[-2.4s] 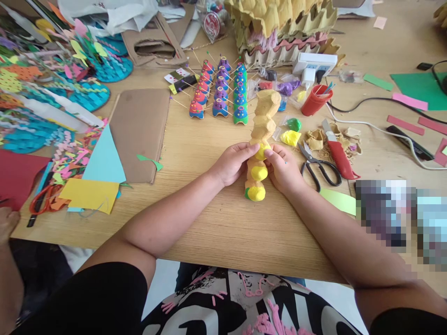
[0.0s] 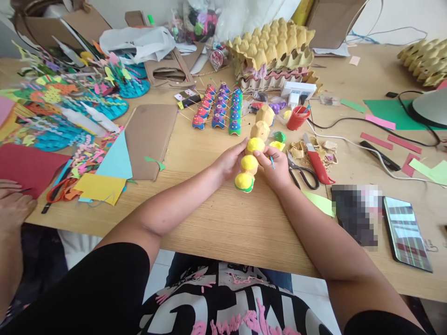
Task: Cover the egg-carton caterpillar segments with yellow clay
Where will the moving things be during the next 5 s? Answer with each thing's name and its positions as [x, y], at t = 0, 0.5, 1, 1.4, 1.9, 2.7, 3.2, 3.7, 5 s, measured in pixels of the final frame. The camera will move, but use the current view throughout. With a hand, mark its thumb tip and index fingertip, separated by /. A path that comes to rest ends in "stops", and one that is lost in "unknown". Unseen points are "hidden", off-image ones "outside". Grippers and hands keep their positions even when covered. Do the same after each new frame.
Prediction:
left hand: [252, 131]/[258, 147] [252, 133]/[255, 148] [256, 140]/[254, 151] [258, 146]/[255, 153] [256, 144]/[255, 151] [254, 142]/[254, 151] [252, 136]/[256, 150] [255, 138]/[254, 153] [256, 141]/[256, 153]
right hand: [250, 147]/[260, 161] [253, 148]/[256, 157] [266, 141]/[260, 156] [266, 142]/[261, 153] [268, 143]/[259, 152] [267, 143]/[259, 153] [266, 144]/[259, 152] [263, 147]/[261, 156] [259, 145]/[259, 155]

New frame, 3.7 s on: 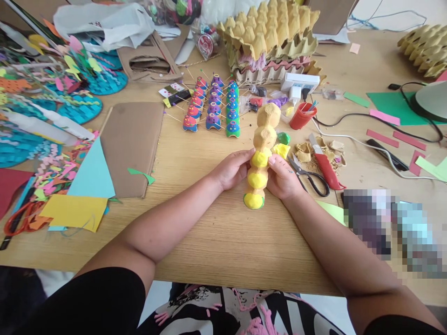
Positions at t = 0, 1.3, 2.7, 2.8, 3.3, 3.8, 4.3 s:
left hand: [259, 145]/[257, 159] [261, 147]/[259, 160] [260, 144]/[258, 157] [261, 143]/[258, 156] [254, 143]/[258, 149] [256, 138]/[258, 151] [257, 140]/[257, 153]
right hand: [269, 155]/[265, 162] [265, 153]/[262, 162] [270, 147]/[258, 156] [273, 145]/[258, 154] [260, 159]/[260, 159] [259, 159]/[259, 160] [257, 158]/[261, 163]

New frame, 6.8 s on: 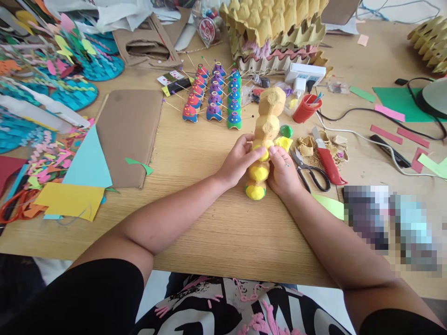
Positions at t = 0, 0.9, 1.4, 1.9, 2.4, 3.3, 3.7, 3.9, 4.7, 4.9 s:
egg-carton caterpillar strip with yellow clay: [263, 145] [261, 148] [261, 149] [259, 148] [261, 151] [255, 168] stops
thin blue sculpting stick: hidden hidden hidden hidden [285, 159] [288, 155] [291, 152] [292, 150] [287, 166] [280, 164]
small piece of yellow clay: hidden hidden hidden hidden hidden hidden [280, 153] [281, 152] [263, 143] [263, 144]
left hand: [269, 145]/[257, 141] [267, 141]/[254, 140] [268, 135]/[254, 141] [268, 140]/[256, 138] [267, 150]/[248, 121] [260, 156]/[256, 140] [257, 144]/[251, 140] [261, 149]/[259, 140] [262, 142]/[261, 140] [263, 142]/[262, 141]
right hand: [270, 144]/[268, 158] [267, 143]/[263, 156] [265, 143]/[265, 156] [279, 135]/[262, 150] [268, 138]/[265, 145] [277, 136]/[273, 145] [297, 127]/[282, 147] [309, 125]/[286, 145] [276, 141]/[264, 145] [265, 145]/[259, 154]

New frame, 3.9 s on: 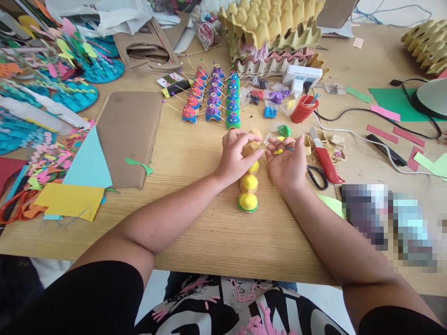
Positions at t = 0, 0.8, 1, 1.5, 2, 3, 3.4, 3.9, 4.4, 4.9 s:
thin blue sculpting stick: [290, 150] [285, 165] [278, 163] [282, 165] [282, 164] [282, 163] [280, 163] [276, 161] [272, 158] [269, 159]
small piece of yellow clay: [279, 152] [261, 142] [261, 143] [264, 147] [265, 146] [264, 146] [260, 146] [255, 146] stops
left hand: [259, 149]/[258, 140] [260, 142]/[259, 140] [261, 142]/[260, 141] [264, 147]/[264, 145] [263, 145]/[264, 142] [264, 145]/[262, 144] [263, 147]/[261, 149] [252, 143]/[250, 147] stops
right hand: [306, 125]/[284, 145] [274, 141]/[262, 145] [263, 144]/[258, 154] [269, 143]/[262, 157] [278, 135]/[271, 162] [267, 142]/[263, 157] [266, 144]/[263, 160] [261, 144]/[259, 142] [258, 152]/[251, 145] [258, 155]/[248, 147]

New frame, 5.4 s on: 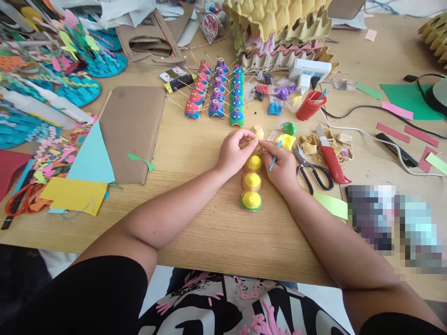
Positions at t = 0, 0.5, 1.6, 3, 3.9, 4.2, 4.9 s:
thin blue sculpting stick: [275, 157] [275, 157] [275, 157] [273, 158] [274, 157] [276, 155] [285, 152]
small piece of yellow clay: [257, 143] [257, 143] [258, 142] [256, 143] [258, 143] [261, 143] [266, 140]
left hand: [255, 141]/[254, 140] [253, 137]/[253, 137] [250, 141]/[252, 138] [249, 140]/[255, 139] [254, 142]/[257, 140] [254, 141]/[257, 143] [256, 134]/[251, 131]
right hand: [263, 152]/[252, 142] [264, 152]/[252, 142] [264, 149]/[252, 140] [264, 151]/[252, 142] [263, 150]/[251, 143] [260, 150]/[259, 136] [262, 145]/[264, 137]

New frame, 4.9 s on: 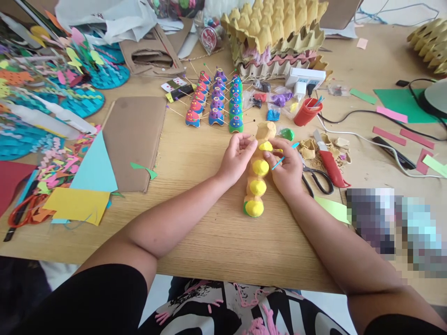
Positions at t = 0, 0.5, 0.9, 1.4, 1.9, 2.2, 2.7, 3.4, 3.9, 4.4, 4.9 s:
left hand: [255, 140]/[250, 137] [260, 133]/[263, 142] [260, 142]/[263, 148] [263, 145]/[264, 150] [263, 145]/[261, 152] [265, 146]/[261, 152] [263, 144]/[261, 150] [270, 148]/[262, 149] [268, 145]/[262, 150] [269, 145]/[257, 153] [269, 148]/[259, 154]
right hand: [262, 151]/[263, 143] [262, 154]/[268, 137] [272, 146]/[265, 154] [273, 148]/[267, 155] [273, 148]/[269, 158] [273, 149]/[270, 158] [273, 146]/[266, 154] [269, 148]/[266, 155] [270, 148]/[267, 155] [267, 150]/[264, 155] [271, 146]/[264, 155]

